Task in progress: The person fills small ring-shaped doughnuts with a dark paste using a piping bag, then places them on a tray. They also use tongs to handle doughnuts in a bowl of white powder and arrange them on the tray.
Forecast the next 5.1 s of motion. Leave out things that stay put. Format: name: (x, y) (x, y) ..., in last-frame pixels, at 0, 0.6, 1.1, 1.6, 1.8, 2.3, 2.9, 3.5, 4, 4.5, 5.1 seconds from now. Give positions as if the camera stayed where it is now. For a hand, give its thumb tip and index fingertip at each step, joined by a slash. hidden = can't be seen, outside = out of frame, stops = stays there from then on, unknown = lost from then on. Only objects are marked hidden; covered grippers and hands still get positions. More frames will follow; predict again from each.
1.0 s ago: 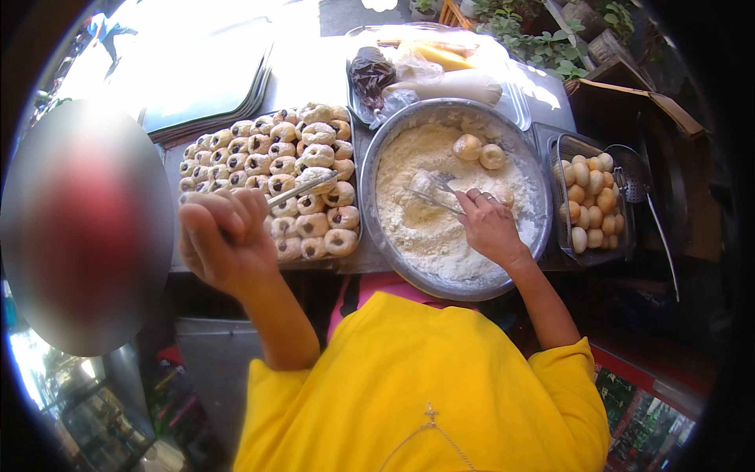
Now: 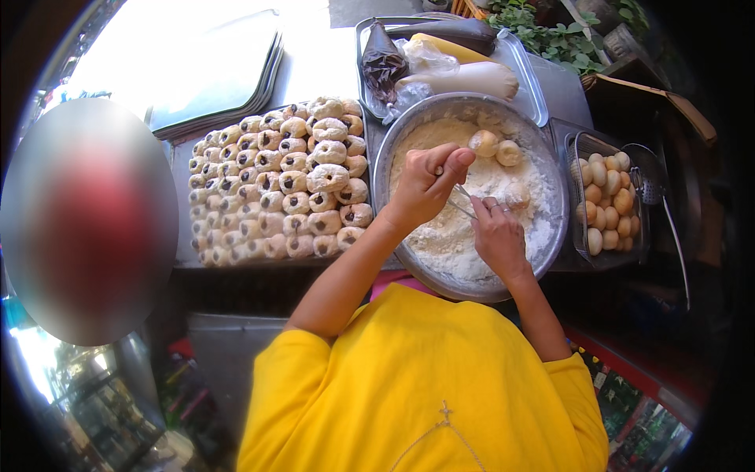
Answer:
metal tongs: (467, 203) (443, 190) (400, 191) (457, 197) (490, 210) (467, 184) (465, 197) (466, 188) (349, 219) (536, 145) (474, 189)
thin metal rod: (439, 171) (255, 232) (273, 254) (277, 259) (267, 265) (284, 257) (421, 179) (256, 286) (266, 314) (256, 295) (257, 280)
small round doughnut: hidden (401, 177) (334, 204) stops
small round doughnut: (484, 144) (484, 144) (484, 144) (437, 188) (439, 187) (438, 186) (445, 191) (430, 181) (329, 229) stops
small round doughnut: (508, 153) (508, 153) (508, 153) (508, 153) (508, 153) (508, 153) (508, 153) (508, 153) (508, 153) (508, 153) (446, 185)
left hand: (479, 158)/(468, 177) (187, 255)/(236, 254) (197, 277)/(240, 279) (191, 298)/(232, 296) (188, 305)/(229, 302) (193, 303)/(244, 297) (450, 158)/(450, 181) (181, 324)/(229, 312) (214, 328)/(254, 320) (173, 344)/(210, 339) (165, 340)/(209, 331)
right hand: (479, 222)/(477, 201) (480, 218)/(471, 191) (448, 212)/(437, 180) (485, 213)/(481, 189) (512, 236)/(512, 209) (504, 198)/(491, 176) (490, 213)/(483, 192) (501, 203)/(488, 181) (395, 213)/(369, 199) (557, 175)/(552, 147) (499, 218)/(493, 192)

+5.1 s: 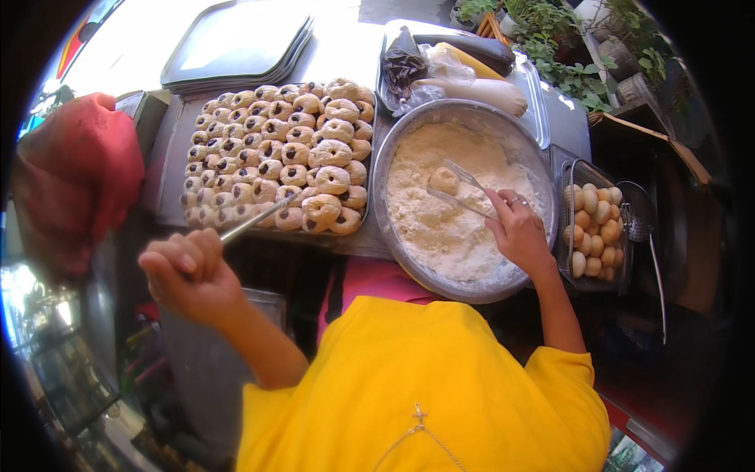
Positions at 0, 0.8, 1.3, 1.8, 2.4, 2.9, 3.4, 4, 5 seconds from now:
metal tongs: (470, 192) (457, 209) (451, 200) (466, 206) (362, 82) (333, 77) (533, 213) (473, 206) (463, 203)
thin metal rod: (248, 224) (373, 175) (411, 150) (424, 180) (178, 223) (177, 235) (235, 207) (283, 191) (403, 161)
small round doughnut: (444, 182) (437, 184) (433, 186) (386, 150) (301, 95) (299, 96) (314, 88) stops
small round doughnut: (510, 209) (510, 209) (510, 209) (510, 209) (510, 209) (510, 209) (510, 209) (447, 185) (443, 191)
left hand: (137, 267)/(185, 269) (319, 147)/(348, 180) (433, 121)/(437, 156) (473, 173)/(444, 184) (126, 248)/(164, 248) (128, 262)/(165, 264) (118, 266)/(162, 268) (143, 239)/(200, 244) (429, 137)/(435, 169)
right hand: (490, 224)/(488, 198) (482, 232)/(480, 205) (472, 223)/(471, 200) (479, 217)/(478, 197) (409, 86)/(388, 68) (360, 72)/(349, 68) (556, 227)/(554, 196) (489, 236)/(489, 205) (485, 225)/(484, 202)

